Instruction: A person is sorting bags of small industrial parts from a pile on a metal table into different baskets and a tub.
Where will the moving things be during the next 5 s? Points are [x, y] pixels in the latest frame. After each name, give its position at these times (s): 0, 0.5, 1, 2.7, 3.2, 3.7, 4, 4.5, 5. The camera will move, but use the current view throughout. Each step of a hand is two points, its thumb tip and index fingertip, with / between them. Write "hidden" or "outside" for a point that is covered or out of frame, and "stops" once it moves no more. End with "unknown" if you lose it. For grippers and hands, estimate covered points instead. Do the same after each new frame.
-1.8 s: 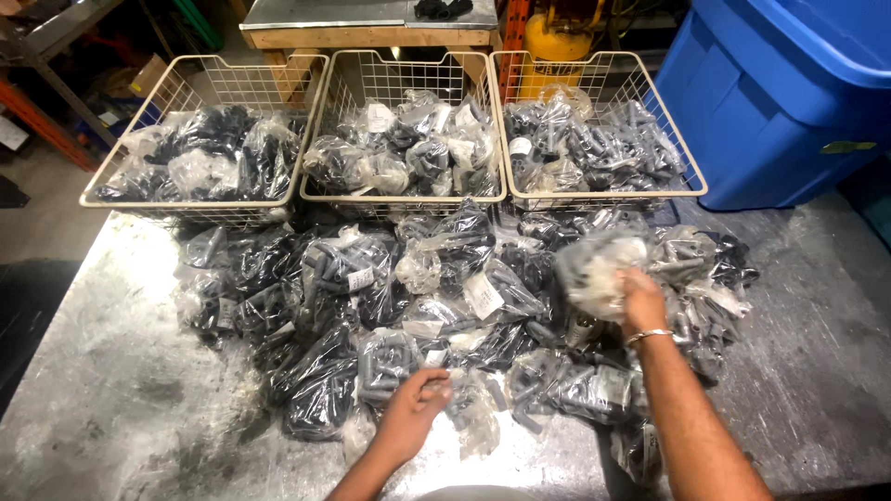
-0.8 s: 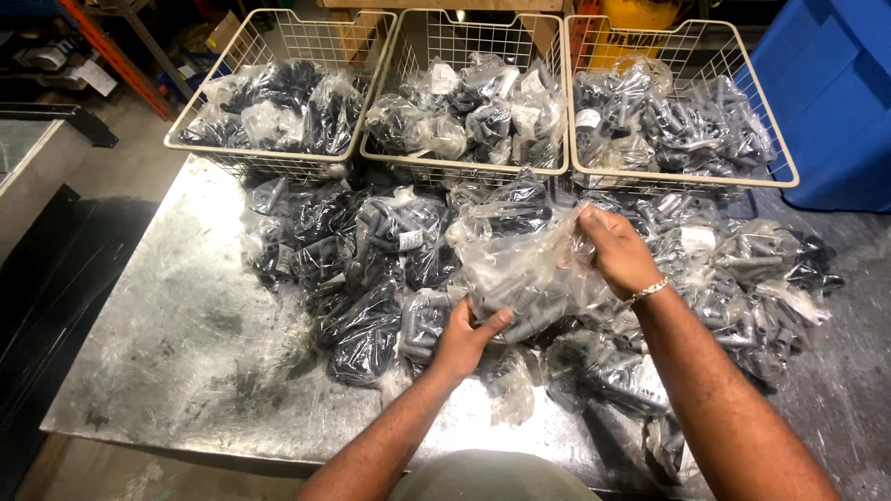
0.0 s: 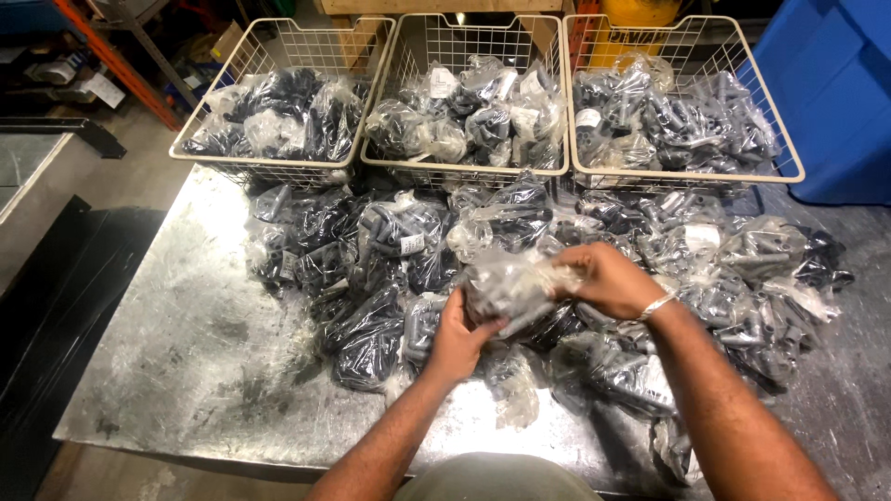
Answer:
clear bag of gray fittings: [512, 292] [562, 291] [548, 334] outside hidden hidden hidden hidden hidden
left hand: [510, 326]/[489, 296] [532, 361]/[544, 353] [533, 338]/[554, 329] unknown
right hand: [554, 291]/[541, 267] [571, 253]/[564, 247] [555, 290]/[550, 292] outside outside [797, 217]/[793, 209] [652, 271]/[651, 268] [496, 258]/[482, 213] [502, 203]/[492, 177]

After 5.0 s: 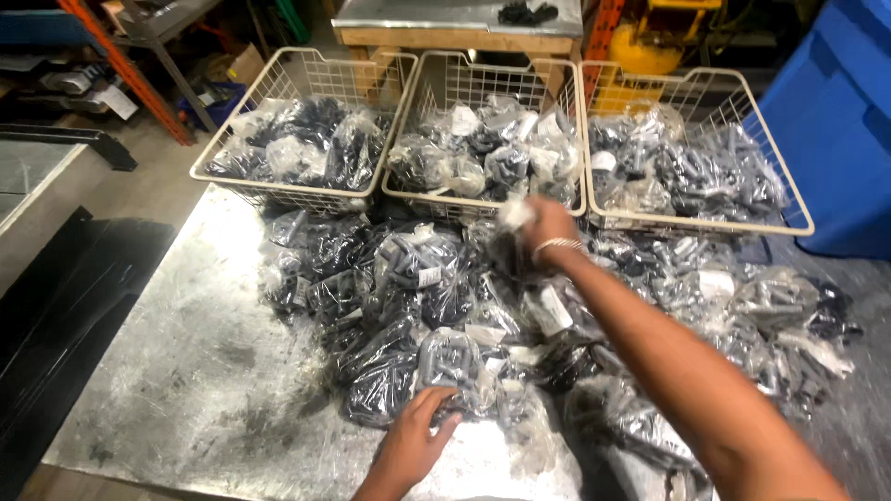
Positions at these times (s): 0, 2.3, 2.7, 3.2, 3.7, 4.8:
knotted bag of black parts: [512, 239] [353, 95] stops
bag of gray tubes with small label: [418, 264] [418, 264] [418, 264] [407, 258] [493, 329] [543, 343]
left hand: [460, 415]/[461, 391] [355, 143]/[360, 143] [401, 252]/[390, 223] [388, 244]/[386, 247] [447, 297]/[450, 299] [506, 352]/[491, 315]
right hand: [527, 234]/[519, 208] [451, 344]/[450, 336] [420, 349]/[420, 337] [482, 368]/[481, 355] [534, 354]/[544, 319] [588, 357]/[575, 353]

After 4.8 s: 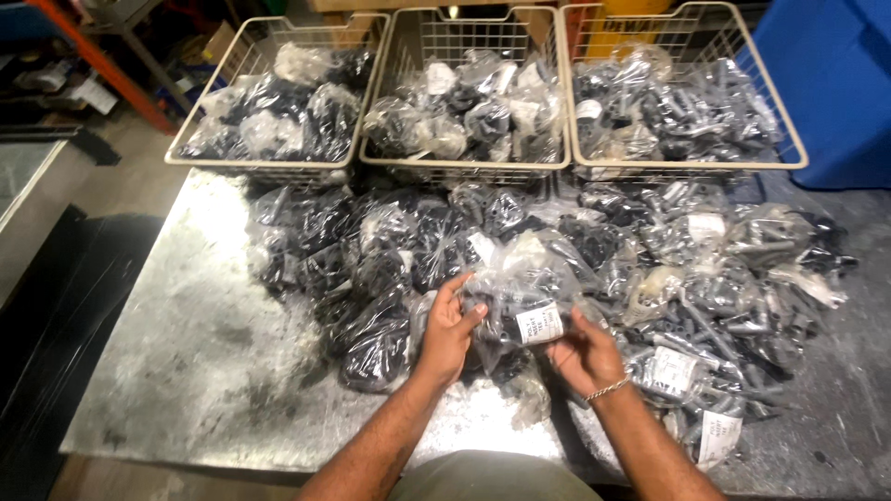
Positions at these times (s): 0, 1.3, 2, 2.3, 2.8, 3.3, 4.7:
bag of gray tubes with small label: [523, 299] [642, 116] [627, 122] stops
bag of gray parts with large label: [551, 260] [551, 260] [540, 262] [563, 270] [542, 286] [526, 295] [407, 94]
left hand: [487, 312]/[471, 277] [500, 337]/[501, 320] [461, 353]/[464, 330] [454, 347]/[457, 335] [511, 301]/[504, 289] [495, 305]/[488, 291] [420, 126]/[411, 117]
right hand: [572, 310]/[558, 308] [627, 139]/[671, 115] [531, 271]/[559, 243] [563, 271]/[569, 257] [557, 275]/[553, 264] [545, 277]/[533, 265] [560, 309]/[544, 311]

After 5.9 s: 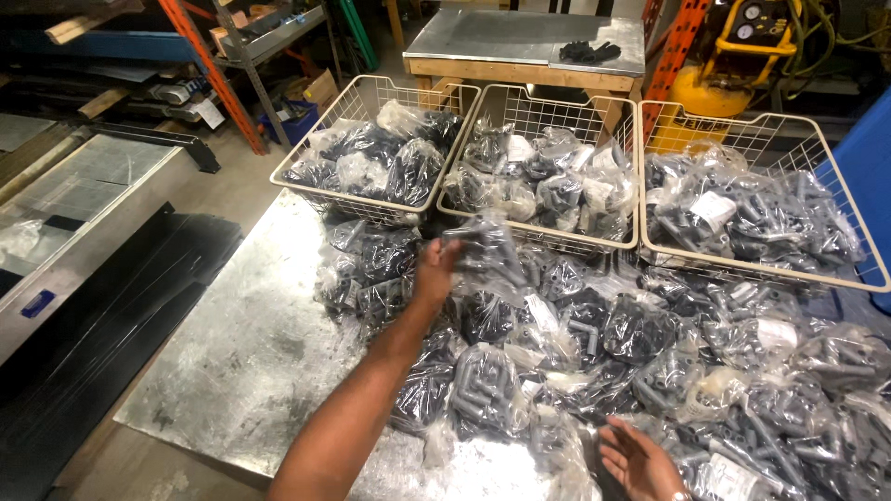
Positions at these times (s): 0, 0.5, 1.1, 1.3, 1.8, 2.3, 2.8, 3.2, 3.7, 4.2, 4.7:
clear bag of dark gray parts: [487, 257] [554, 354] [549, 187] [527, 168] stops
clear bag of gray elbows: [487, 391] hidden hidden hidden [499, 387] [514, 372] [539, 358] [562, 354] [574, 259] [561, 198] [563, 212]
left hand: [456, 241]/[458, 246] [527, 332]/[535, 334] [514, 383]/[503, 352] [511, 387]/[489, 351] [487, 378]/[472, 358] [494, 359]/[490, 348] [508, 362]/[507, 336] [508, 405]/[502, 375] [506, 445]/[502, 407] [506, 431]/[503, 404] [514, 419]/[501, 391]
right hand: [625, 424]/[606, 419] [585, 378]/[594, 337] [566, 191]/[576, 187] [552, 183]/[560, 177] [555, 319]/[549, 315] [536, 406]/[549, 361] [562, 378]/[563, 344] [579, 370]/[583, 352] [586, 266]/[582, 264] [545, 242]/[546, 209] [579, 355]/[588, 330]

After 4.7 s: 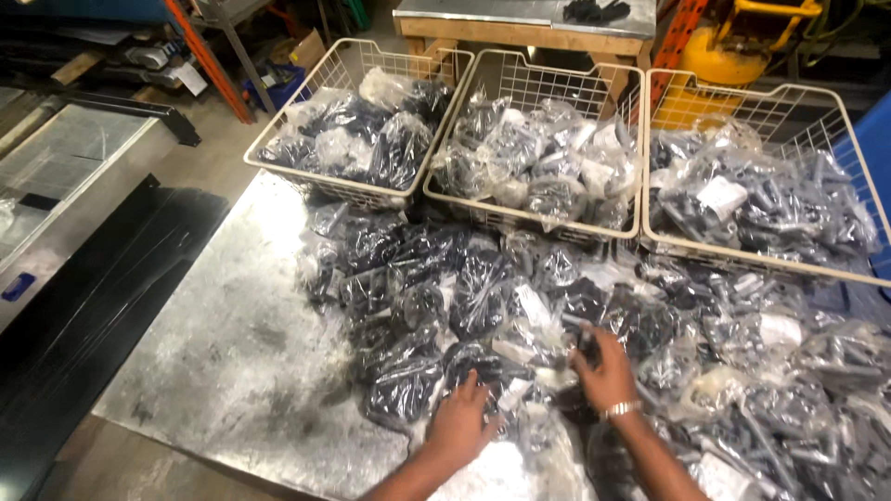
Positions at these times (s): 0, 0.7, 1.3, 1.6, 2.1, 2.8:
clear bag of black parts: [480, 289] [480, 289] [487, 290] [502, 293] [557, 317] [552, 325]
left hand: [501, 414]/[489, 384] [463, 309]/[466, 305] [489, 321]/[492, 315] [485, 251]/[487, 257] [511, 238]/[513, 243] [491, 242]/[495, 246]
right hand: [571, 349]/[581, 321] [577, 427]/[576, 404] [566, 434]/[566, 419] [593, 407]/[590, 394] [564, 355]/[560, 330] [557, 382]/[568, 378]

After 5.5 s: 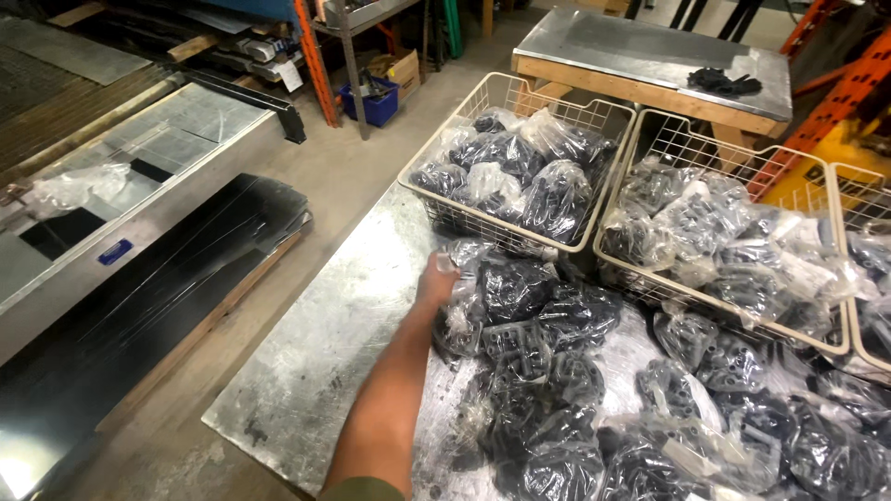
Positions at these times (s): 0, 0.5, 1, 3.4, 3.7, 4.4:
small clear bag of gray parts: [464, 260] [463, 256] [570, 301] hidden hidden hidden
left hand: [464, 271]/[442, 257] [460, 264]/[452, 264] [538, 312]/[553, 311] outside outside outside

